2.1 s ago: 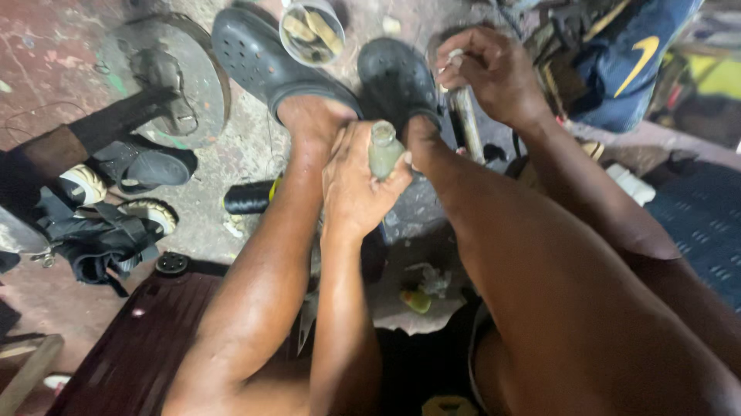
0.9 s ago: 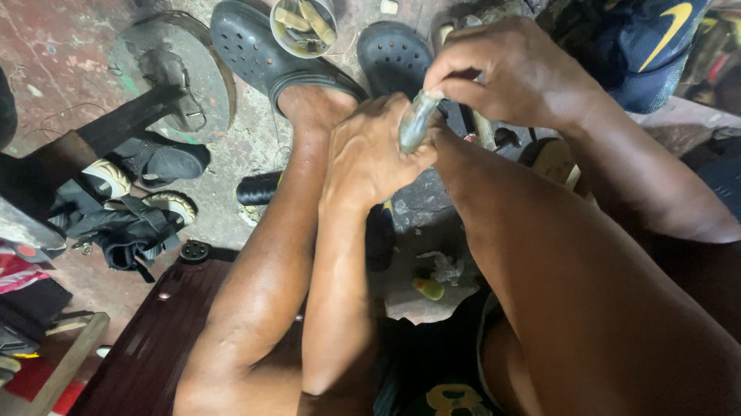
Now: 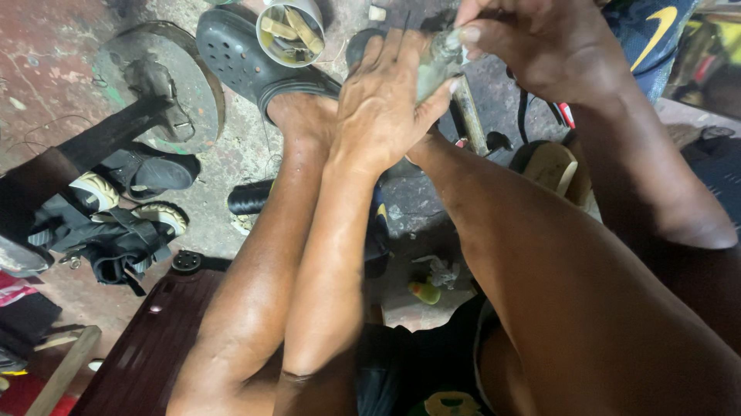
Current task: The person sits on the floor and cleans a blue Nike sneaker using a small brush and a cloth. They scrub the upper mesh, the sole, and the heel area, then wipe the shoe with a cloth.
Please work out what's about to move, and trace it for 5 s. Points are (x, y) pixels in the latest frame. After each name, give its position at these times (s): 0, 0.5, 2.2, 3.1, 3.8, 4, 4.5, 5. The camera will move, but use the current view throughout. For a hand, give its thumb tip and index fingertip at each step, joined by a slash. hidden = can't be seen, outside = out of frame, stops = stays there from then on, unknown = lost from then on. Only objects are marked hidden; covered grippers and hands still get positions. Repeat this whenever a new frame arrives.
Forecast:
small glass bottle: (438, 67) (427, 67) hidden hidden (28, 384) stops
small pale cloth wad: (465, 36) (453, 22) hidden hidden outside outside outside outside
blue Nike sneaker with yellow swoosh: (376, 229) (376, 229) (383, 217) outside outside outside outside outside
left hand: (452, 85)/(420, 41) (448, 90)/(433, 5) (383, 180)/(362, 166) (345, 408)/(341, 339) outside outside outside outside
right hand: (462, 37)/(463, 42) (484, 49)/(442, 53) unknown

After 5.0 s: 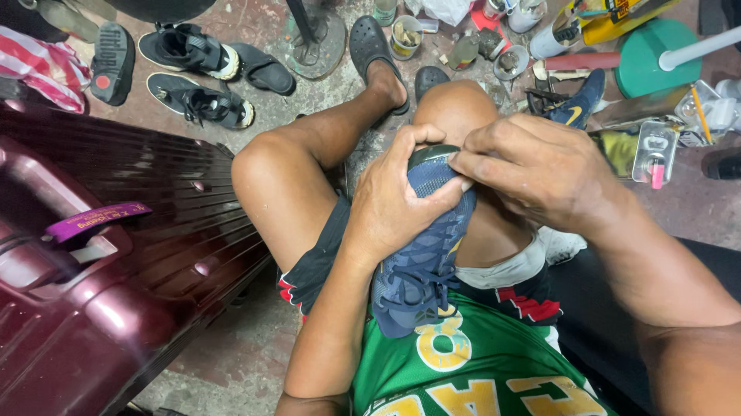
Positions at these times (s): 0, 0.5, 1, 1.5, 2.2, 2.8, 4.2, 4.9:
small pale cloth wad: (453, 158) (459, 155) (466, 152) (485, 142) (514, 126) (558, 177) (501, 172) (501, 163)
blue Nike sneaker with yellow swoosh: (421, 243) (422, 237) (423, 235) (426, 232) (424, 191) (438, 161) (424, 144) (424, 145)
left hand: (466, 183)/(436, 132) (463, 176)/(435, 129) (463, 174)/(439, 135) (458, 177)/(439, 131) (369, 97)/(379, 77) (338, 80)/(351, 59) (513, 245)/(479, 208) (510, 246)/(476, 205)
right hand: (478, 173)/(457, 157) (483, 177)/(465, 157) (472, 167)/(472, 157) (467, 153)/(465, 142) (530, 120)/(541, 117) (573, 177)/(580, 168) (505, 178)/(509, 164) (504, 180)/(505, 163)

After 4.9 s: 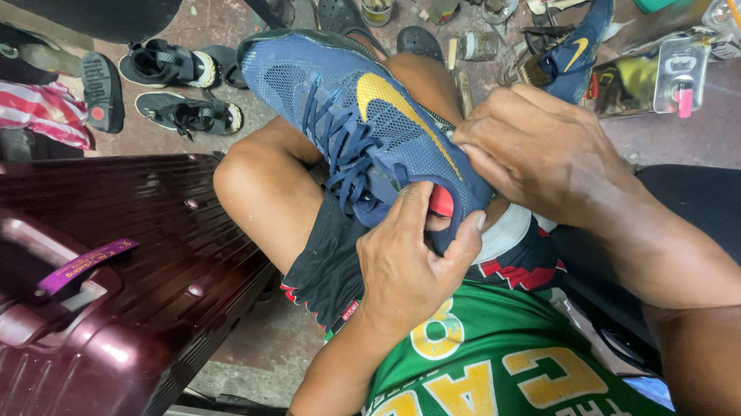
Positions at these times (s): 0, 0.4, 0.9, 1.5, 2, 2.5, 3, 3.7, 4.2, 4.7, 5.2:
small pale cloth wad: (452, 135) (447, 132) (474, 144) (476, 156) (478, 166) (483, 167) (469, 151) (446, 124) (428, 175) (420, 184) (404, 169)
blue Nike sneaker with yellow swoosh: (368, 136) (371, 135) (366, 136) (362, 125) (369, 134) (360, 136) (369, 133) (359, 127) (343, 153) (345, 159) (266, 156)
left hand: (480, 219)/(436, 185) (476, 220)/(437, 183) (448, 222)/(418, 182) (449, 204)/(412, 169) (420, 207)/(386, 162) (434, 184)/(389, 145) (447, 188)/(404, 146) (446, 203)/(406, 168) (391, 225)/(345, 174) (385, 221)/(343, 165) (361, 231)/(321, 197)
right hand: (461, 152)/(455, 135) (466, 151)/(456, 133) (487, 153)/(484, 140) (491, 162)/(494, 155) (487, 170)/(494, 160) (488, 166)/(493, 160) (486, 151)/(496, 145) (463, 123)/(476, 117) (437, 170)/(432, 160) (426, 178)/(425, 175) (409, 156)/(399, 153)

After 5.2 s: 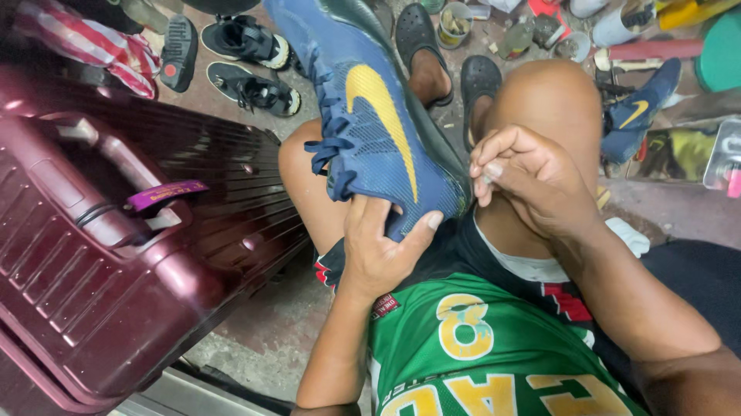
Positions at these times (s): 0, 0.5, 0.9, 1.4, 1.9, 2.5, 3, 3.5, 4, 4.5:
blue Nike sneaker with yellow swoosh: (376, 127) (444, 141) (449, 153) (453, 158) (452, 147) (443, 151) (442, 149) (443, 150) (425, 152) (397, 182)
left hand: (435, 219)/(410, 177) (469, 273)/(464, 247) (475, 288)/(461, 227) (471, 184)/(452, 169) (458, 102)/(467, 119) (430, 63)/(439, 75) unknown
right hand: (496, 167)/(485, 162) (548, 110)/(457, 109) (522, 95)/(445, 107) (517, 95)/(442, 109) (509, 158)/(503, 102) (476, 133)/(501, 76) (460, 179)/(489, 102) (461, 203)/(496, 104) (492, 168)/(495, 114) (437, 209)/(444, 174)

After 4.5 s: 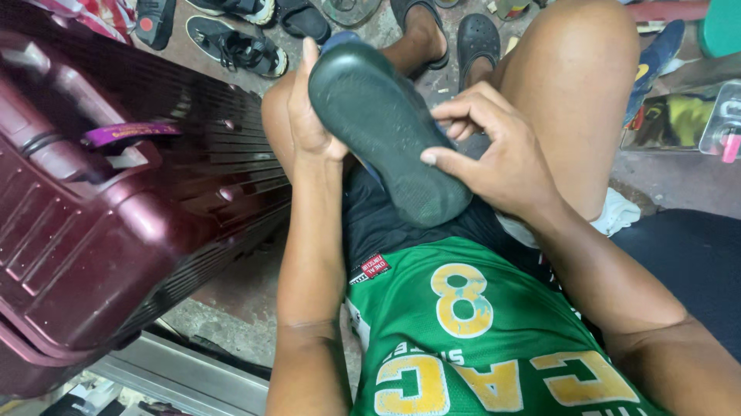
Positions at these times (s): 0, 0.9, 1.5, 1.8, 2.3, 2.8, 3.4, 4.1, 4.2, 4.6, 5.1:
blue Nike sneaker with yellow swoosh: (384, 129) (388, 143) (382, 126) (409, 98) (432, 77) (417, 75) (402, 66) (425, 43) (429, 47) outside outside
left hand: (302, 50)/(329, 78) (305, 78)/(358, 84) (319, 110)/(372, 98) (419, 117)/(418, 109) (422, 163)/(416, 132) (435, 178)/(432, 150) (401, 123)/(412, 114) (417, 77)/(427, 73) (415, 74)/(425, 67) (343, 18)/outside outside
right hand: (426, 157)/(434, 118) (420, 182)/(433, 147) (463, 152)/(462, 98) (488, 124)/(422, 148) (493, 138)/(438, 127) (496, 118)/(447, 98) (483, 126)/(478, 81) (637, 93)/(613, 102) (638, 92)/(616, 103) (640, 83)/(630, 97) (632, 90)/(623, 110)

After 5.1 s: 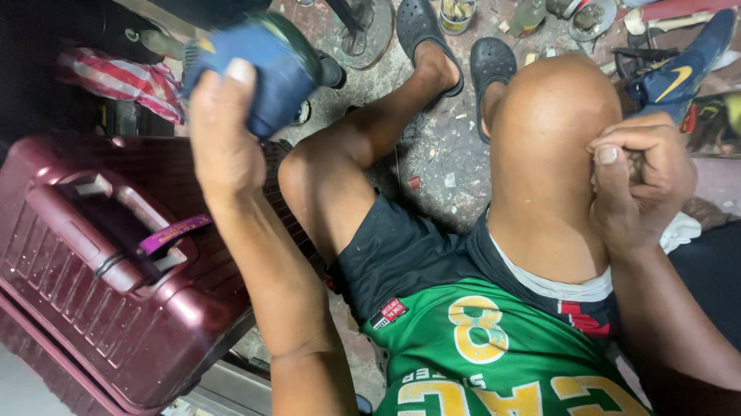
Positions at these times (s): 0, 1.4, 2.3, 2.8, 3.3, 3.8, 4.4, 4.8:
blue Nike sneaker with yellow swoosh: (255, 75) outside outside stops
blue Nike sneaker with yellow swoosh: (681, 74) (681, 74) (681, 74) (681, 74) (685, 78) outside (337, 93) (340, 107)
left hand: (233, 69)/(253, 52) (401, 6)/(394, 6) (409, 35)/(409, 17) (418, 126)/(417, 108) (405, 150)/(403, 138) (419, 77)/(426, 62) (265, 112)/(317, 80) (296, 105)/(310, 102)
right hand: (606, 138)/(605, 153) (618, 208)/(613, 208) (636, 194)/(616, 189) (585, 130)/(662, 114) (620, 130)/(667, 128) (678, 94)/(655, 37) (612, 1)/outside (637, 11)/(648, 1)

